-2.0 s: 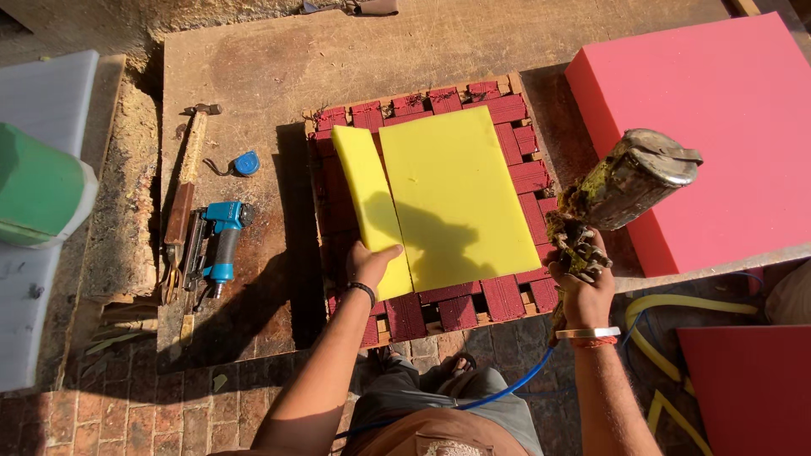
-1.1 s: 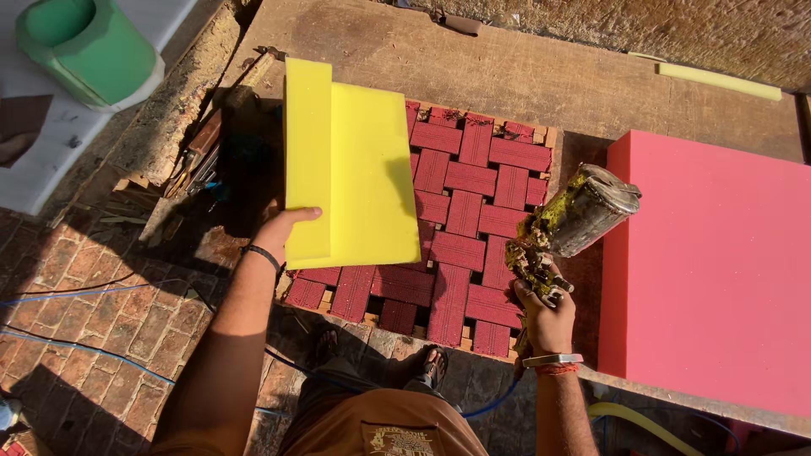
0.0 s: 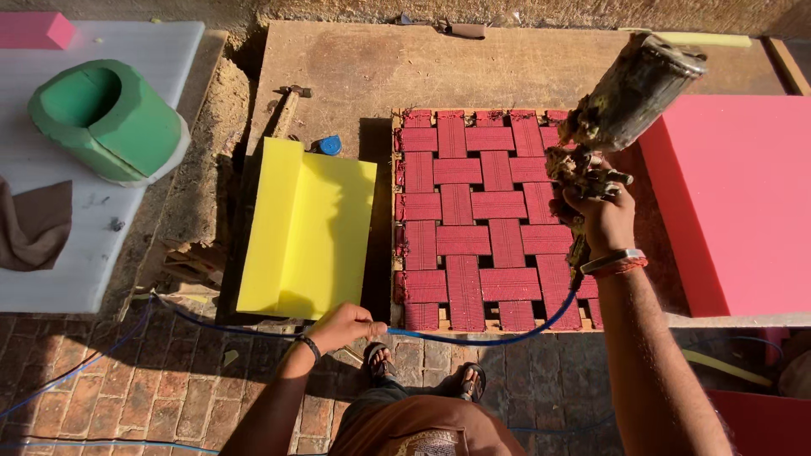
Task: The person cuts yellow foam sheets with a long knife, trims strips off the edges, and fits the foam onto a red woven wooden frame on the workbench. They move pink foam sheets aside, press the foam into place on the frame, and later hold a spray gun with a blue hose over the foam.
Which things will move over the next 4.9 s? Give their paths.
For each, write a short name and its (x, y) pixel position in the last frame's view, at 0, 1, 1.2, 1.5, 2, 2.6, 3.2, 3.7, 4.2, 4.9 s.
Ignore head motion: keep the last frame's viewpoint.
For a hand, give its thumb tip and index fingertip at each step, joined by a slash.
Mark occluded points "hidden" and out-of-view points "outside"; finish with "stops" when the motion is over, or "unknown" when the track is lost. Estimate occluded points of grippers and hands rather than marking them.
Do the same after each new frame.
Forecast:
metal spray gun: (618, 120) (675, 158) (722, 171) (733, 211) (652, 194) (658, 219) (756, 292) (669, 329) (774, 391) (669, 340)
blue air hose: (469, 342) (528, 350) (547, 356) (562, 383) (537, 385) (560, 415) outside outside outside outside
left hand: (387, 328)/(370, 338) (436, 306)/(418, 304) (456, 308)/(438, 305) (473, 318)/(455, 313) (448, 313)/(431, 310) (460, 339)/(441, 333) (473, 359)/(455, 348) (423, 385)/(406, 370) (463, 398)/(446, 378) (448, 402)/(425, 380)
right hand: (572, 190)/(581, 162) (615, 219)/(638, 191) (652, 232)/(676, 208) (666, 269)/(690, 246) (603, 260)/(609, 235) (616, 290)/(626, 256) (681, 348)/(692, 319) (600, 391)/(616, 357) (682, 437)/(710, 409) (604, 412)/(614, 377)

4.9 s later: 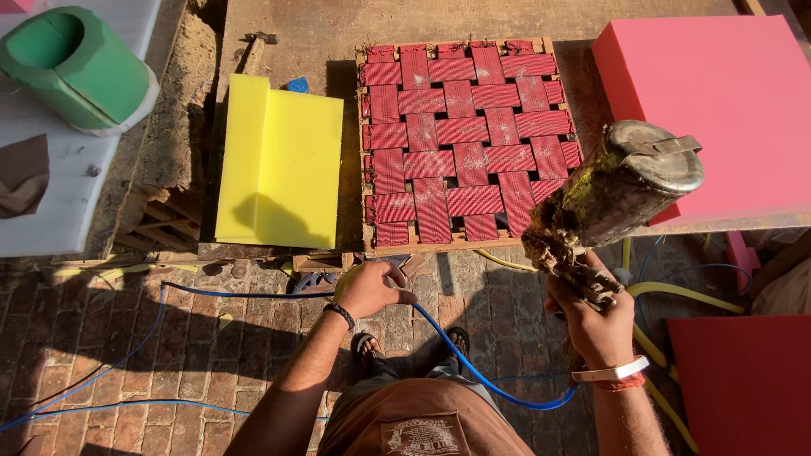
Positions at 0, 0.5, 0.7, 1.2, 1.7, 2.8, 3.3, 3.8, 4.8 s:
metal spray gun: (606, 206) (622, 215) (668, 208) (705, 190) (741, 150) (571, 146) (591, 129) (456, 84) (205, 105)
blue air hose: (484, 381) (497, 393) (500, 366) (514, 358) (533, 330) (490, 339) (492, 327) (368, 323) (152, 299)
left hand: (419, 304)/(398, 290) (428, 299)/(414, 285) (430, 287)/(415, 275) (443, 280)/(428, 270) (453, 271)/(435, 265) (407, 281)/(388, 274) (403, 277)/(384, 273) (292, 256)/(280, 243) (165, 230)/(174, 231)
right hand: (552, 280)/(562, 252) (576, 279)/(591, 250) (597, 270)/(611, 248) (623, 253)/(633, 232) (660, 215)/(674, 196) (543, 223)/(550, 195) (552, 205)/(558, 178) (432, 162)/(441, 130) (206, 144)/(224, 124)

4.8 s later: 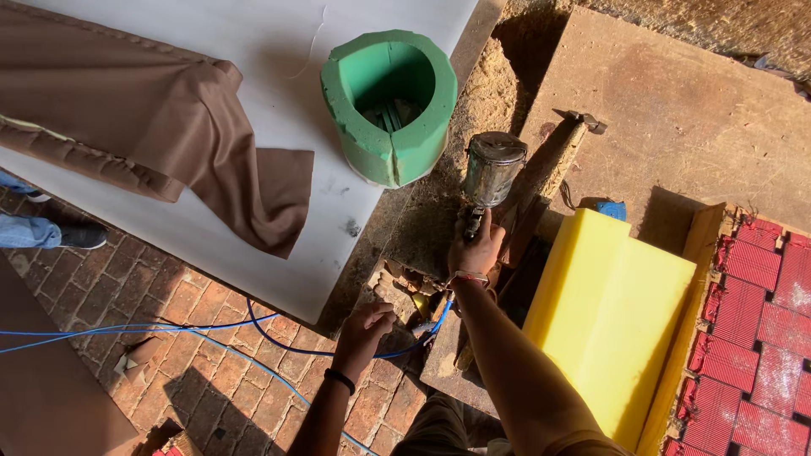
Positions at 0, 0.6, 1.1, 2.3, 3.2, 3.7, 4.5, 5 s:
metal spray gun: (487, 184) (507, 208) stops
narrow yellow foam strip: (570, 310) (570, 310) (576, 336) outside outside outside (777, 402) (770, 388)
wide yellow foam sheet: (615, 336) (615, 336) (621, 365) outside outside outside outside outside
blue air hose: (336, 355) (335, 337) stops
left hand: (391, 316)/(390, 306) (462, 318)/(459, 308) (565, 363)/(521, 300) outside outside/(764, 405) outside/(771, 408) (721, 383)/(707, 354) (723, 371)/(707, 348)
right hand: (460, 220)/(489, 206) (504, 304)/(517, 285) (606, 423)/(613, 413) outside outside outside outside outside

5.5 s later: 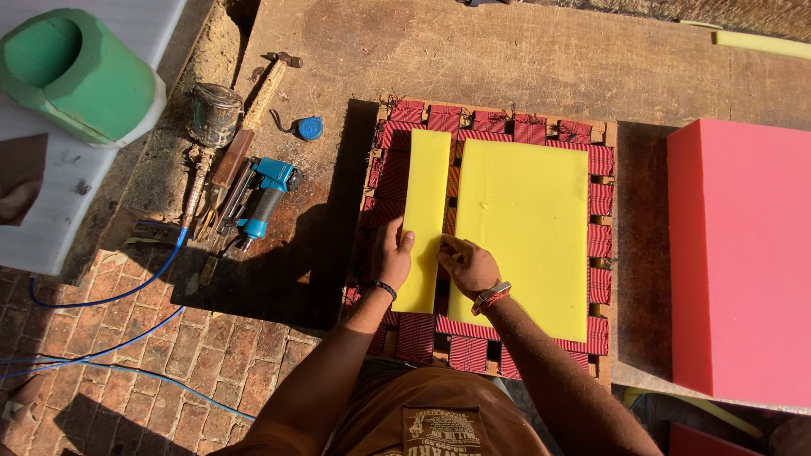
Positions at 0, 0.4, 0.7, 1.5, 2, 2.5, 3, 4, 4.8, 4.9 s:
left hand: (412, 230)/(405, 215) (414, 231)/(406, 214) (421, 229)/(413, 213) (431, 215)/(419, 190) (425, 173)/(421, 169) (465, 246)/(453, 247) (449, 226)/(443, 235) (445, 231)/(437, 235) (415, 248)/(400, 227) (414, 249)/(399, 229)
right hand: (441, 255)/(445, 235) (443, 258)/(447, 236) (441, 260)/(448, 237) (445, 269)/(451, 246) (446, 277)/(453, 253) (584, 270)/(593, 269) (590, 240)/(596, 248) (558, 259)/(563, 266) stops

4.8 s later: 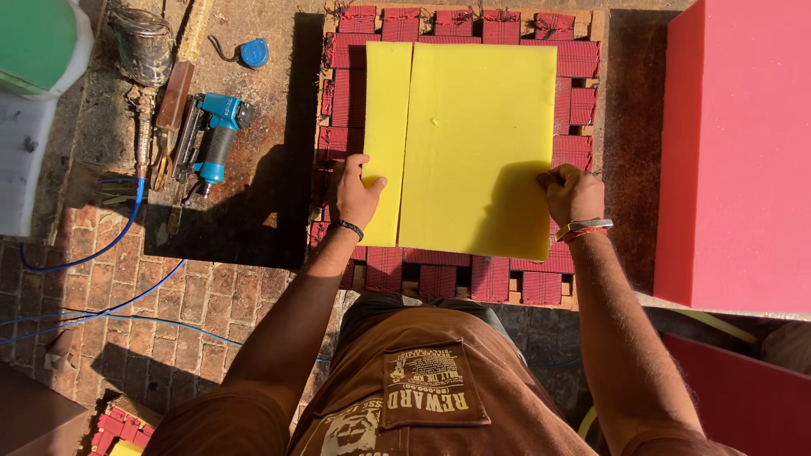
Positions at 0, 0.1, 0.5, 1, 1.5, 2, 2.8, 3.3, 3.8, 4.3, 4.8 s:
left hand: (384, 176)/(365, 154) (383, 178)/(364, 157) (376, 185)/(361, 168) (365, 207)/(361, 205) (374, 213)/(363, 202) (388, 69)/(374, 72) (386, 128)/(380, 110) (407, 208)/(388, 169) (428, 142)/(406, 98) (440, 127)/(424, 77) (441, 131)/(431, 84)
right hand: (541, 173)/(547, 176) (540, 173)/(545, 177) (535, 196)/(546, 201) (543, 227)/(549, 233) (534, 234)/(546, 239) (469, 63)/(478, 32) (460, 143)/(465, 100) (467, 213)/(475, 173) (438, 160)/(457, 114) (460, 127)/(489, 79) (465, 120)/(495, 72)

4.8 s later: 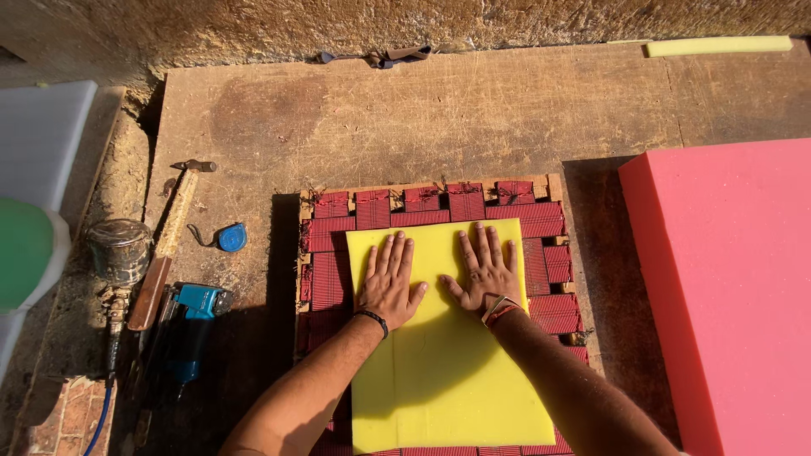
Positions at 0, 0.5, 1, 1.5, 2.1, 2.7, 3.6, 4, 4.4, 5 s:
thick pink foam block: (732, 298) (732, 298) (732, 298) (732, 298) (732, 298) (732, 298) outside outside (761, 256) (748, 256)
left hand: (421, 283)/(405, 240) (442, 365)/(419, 313) (437, 353)/(415, 303) (432, 377)/(412, 333) (427, 413)/(417, 355) outside (722, 418)/(706, 388) (664, 415)/(680, 348) (629, 364)/(612, 311) (595, 339)/(567, 315)
right hand: (443, 274)/(463, 227) (453, 337)/(472, 293) (450, 330)/(468, 284) (438, 366)/(446, 319) (454, 366)/(474, 327) outside (703, 417)/(684, 444) (755, 402)/(719, 392) outside outside

